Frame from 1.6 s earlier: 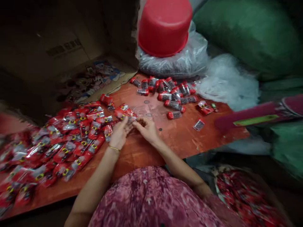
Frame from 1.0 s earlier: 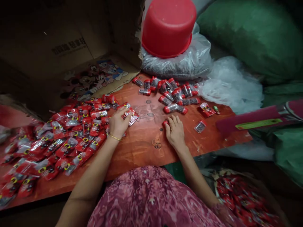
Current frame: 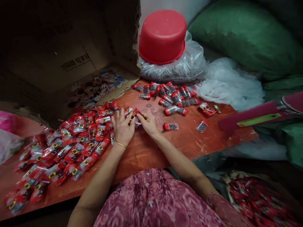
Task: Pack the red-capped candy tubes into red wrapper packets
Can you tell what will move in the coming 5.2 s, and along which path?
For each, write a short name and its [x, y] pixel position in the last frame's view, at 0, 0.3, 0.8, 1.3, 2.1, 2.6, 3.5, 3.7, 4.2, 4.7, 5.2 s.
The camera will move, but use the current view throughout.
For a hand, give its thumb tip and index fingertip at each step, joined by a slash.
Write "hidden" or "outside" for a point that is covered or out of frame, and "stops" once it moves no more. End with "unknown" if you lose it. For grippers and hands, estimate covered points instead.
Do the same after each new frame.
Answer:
red-capped candy tube: [170, 127] [170, 127] [176, 125] [164, 137] [159, 135] [157, 135] [156, 136] [156, 135] [152, 133] [144, 133] [137, 129]
red wrapper packet: [134, 116] [138, 119] [143, 123] [146, 123] [149, 126] [148, 126] [146, 128] [147, 129] [144, 126] [140, 127] [133, 124]
left hand: [134, 119]/[132, 112] [141, 121]/[142, 124] [147, 122]/[143, 125] [149, 121]/[146, 125] [154, 128]/[150, 127] [155, 130]/[151, 131] [153, 132]/[149, 137] [157, 134]/[154, 132] [152, 128]/[151, 131] [144, 125]/[147, 131] [138, 124]/[141, 125]
right hand: [137, 113]/[136, 118] [145, 119]/[146, 127] [162, 127]/[158, 124] [168, 138]/[163, 136] [163, 134]/[158, 133] [162, 134]/[157, 132] [161, 136]/[155, 134] [162, 135]/[158, 132] [155, 134]/[152, 132] [149, 133]/[151, 132] [143, 134]/[144, 131]

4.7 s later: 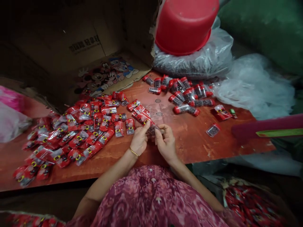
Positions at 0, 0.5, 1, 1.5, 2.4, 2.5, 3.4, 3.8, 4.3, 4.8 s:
red-capped candy tube: [151, 129] [145, 125] hidden hidden hidden hidden hidden hidden hidden hidden
red wrapper packet: [146, 122] [140, 118] [138, 118] hidden hidden hidden hidden hidden hidden hidden
red-capped candy tube: [154, 91] [154, 91] [154, 91] [158, 97] [164, 108] [164, 108] [165, 108] [165, 108] [164, 111] [164, 137]
red wrapper packet: hidden hidden hidden [139, 111] [141, 113] [141, 113] [142, 116] [141, 116] [139, 115] [148, 124]
left hand: [153, 121]/[153, 128] [146, 119]/[148, 120] [147, 121]/[149, 127] [116, 107]/[121, 109] [144, 114]/[143, 111] [142, 113]/[142, 112] [148, 118]/[147, 122] [143, 115]/[141, 119] [142, 115]/[139, 120] [149, 121]/[146, 127]
right hand: [156, 130]/[157, 128] [150, 130]/[150, 127] [145, 126]/[148, 128] [137, 92]/[141, 94] [165, 116]/[165, 108] [165, 118]/[165, 111] [149, 117]/[150, 126] [150, 113]/[147, 120] [163, 115]/[163, 111] [160, 139]/[158, 135]

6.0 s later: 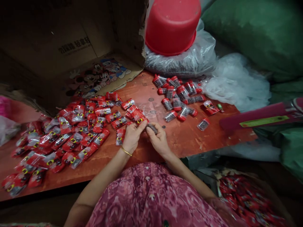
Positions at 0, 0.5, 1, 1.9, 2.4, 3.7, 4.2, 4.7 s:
red wrapper packet: [140, 118] [136, 119] [137, 120] [106, 106] hidden hidden hidden hidden
red-capped candy tube: [170, 116] [170, 116] [170, 116] [168, 116] [166, 124] [170, 123] [169, 124] [169, 121]
red wrapper packet: hidden hidden hidden [135, 112] [136, 113] [145, 116] stops
left hand: [148, 122]/[148, 124] [145, 121]/[144, 125] [147, 121]/[145, 125] [98, 105]/[110, 103] [137, 111]/[138, 112] [149, 120]/[146, 123] [147, 116]/[143, 118] [145, 118]/[141, 123]
right hand: [146, 129]/[146, 127] [148, 127]/[148, 125] [145, 126]/[145, 124] [165, 116]/[169, 111] [161, 125]/[163, 119] [150, 115]/[150, 124] [162, 119]/[161, 123] [167, 126]/[172, 121]

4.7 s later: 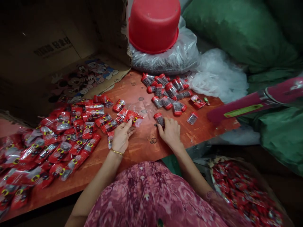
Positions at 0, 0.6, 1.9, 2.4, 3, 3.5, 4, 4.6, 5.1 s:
red-capped candy tube: [160, 120] [152, 134] [156, 120] [155, 118] [155, 118] [155, 118] [155, 118] [156, 118] [154, 135]
red wrapper packet: [134, 118] [139, 123] [151, 97] [148, 98] [139, 119] [139, 118] [133, 122] [129, 124] [134, 127]
left hand: [134, 120]/[131, 124] [137, 122]/[136, 126] [139, 119]/[136, 120] [137, 119]/[135, 112] [142, 117]/[143, 119] [144, 123]/[144, 124] [138, 123]/[135, 130] [133, 121]/[132, 125] [135, 124]/[134, 127]
right hand: [158, 125]/[163, 119] [155, 135]/[153, 134] [159, 121]/[159, 120] [152, 97]/[149, 99] [148, 128]/[143, 121] [144, 123]/[145, 125] [142, 123]/[140, 128] [155, 121]/[157, 113] [159, 131]/[153, 133]

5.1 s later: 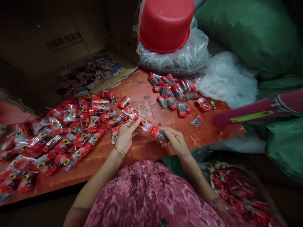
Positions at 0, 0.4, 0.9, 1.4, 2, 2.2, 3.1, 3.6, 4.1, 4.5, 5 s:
red-capped candy tube: [160, 134] [155, 135] [146, 127] [142, 124] [140, 125] [139, 125] hidden hidden hidden hidden hidden
red wrapper packet: [143, 123] [144, 127] [135, 118] [132, 113] [127, 116] [129, 115] [106, 101] hidden hidden hidden hidden
red-capped candy tube: [162, 102] [162, 102] [162, 102] [162, 102] [162, 102] [162, 102] [163, 97] [159, 113] [159, 114] [156, 119] [160, 114]
left hand: [142, 120]/[140, 124] [142, 122]/[141, 124] [146, 123]/[142, 122] [143, 119]/[142, 121] [140, 118]/[139, 120] [141, 118]/[141, 121] [101, 106]/[105, 105] [132, 112]/[131, 110] [132, 112]/[133, 114] [131, 114]/[131, 115] [134, 112]/[136, 113]
right hand: [164, 130]/[158, 131] [158, 129]/[152, 132] [153, 125]/[147, 124] [147, 124]/[146, 124] [141, 126]/[140, 123] [144, 123]/[141, 123] [145, 102]/[150, 101] [162, 118]/[159, 111] [160, 117]/[160, 113] [151, 121]/[148, 118] [140, 116]/[137, 118]

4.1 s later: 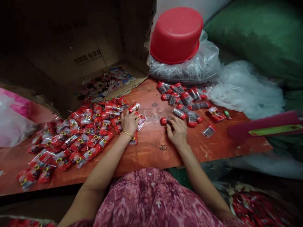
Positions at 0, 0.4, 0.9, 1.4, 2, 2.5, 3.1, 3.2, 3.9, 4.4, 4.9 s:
red-capped candy tube: [167, 122] [163, 126] [168, 121] [168, 121] [167, 122] [163, 138] [155, 133] [154, 132] hidden hidden hidden
red wrapper packet: [140, 120] [137, 123] [142, 121] [141, 124] [142, 122] [147, 129] [142, 124] [142, 123] [137, 124] [135, 126] [111, 112]
red-capped candy tube: hidden hidden [178, 114] [178, 114] [178, 114] [178, 114] [178, 114] [178, 114] [178, 114] [178, 114] [173, 121]
left hand: [140, 118]/[141, 120] [139, 120]/[139, 120] [142, 118]/[143, 119] [147, 126]/[146, 131] [143, 122]/[142, 126] [149, 128]/[148, 130] [152, 129]/[149, 128] [151, 128]/[148, 127] [145, 130]/[145, 131] [138, 130]/[137, 137] [111, 114]/[115, 116]
right hand: [168, 125]/[167, 120] [158, 128]/[155, 124] [147, 122]/[144, 123] [149, 122]/[151, 132] [167, 123]/[170, 121] [161, 138]/[163, 137] [154, 132]/[155, 132] [153, 132]/[153, 132] [142, 133]/[147, 134] [135, 137]/[135, 126] [159, 114]/[163, 109]

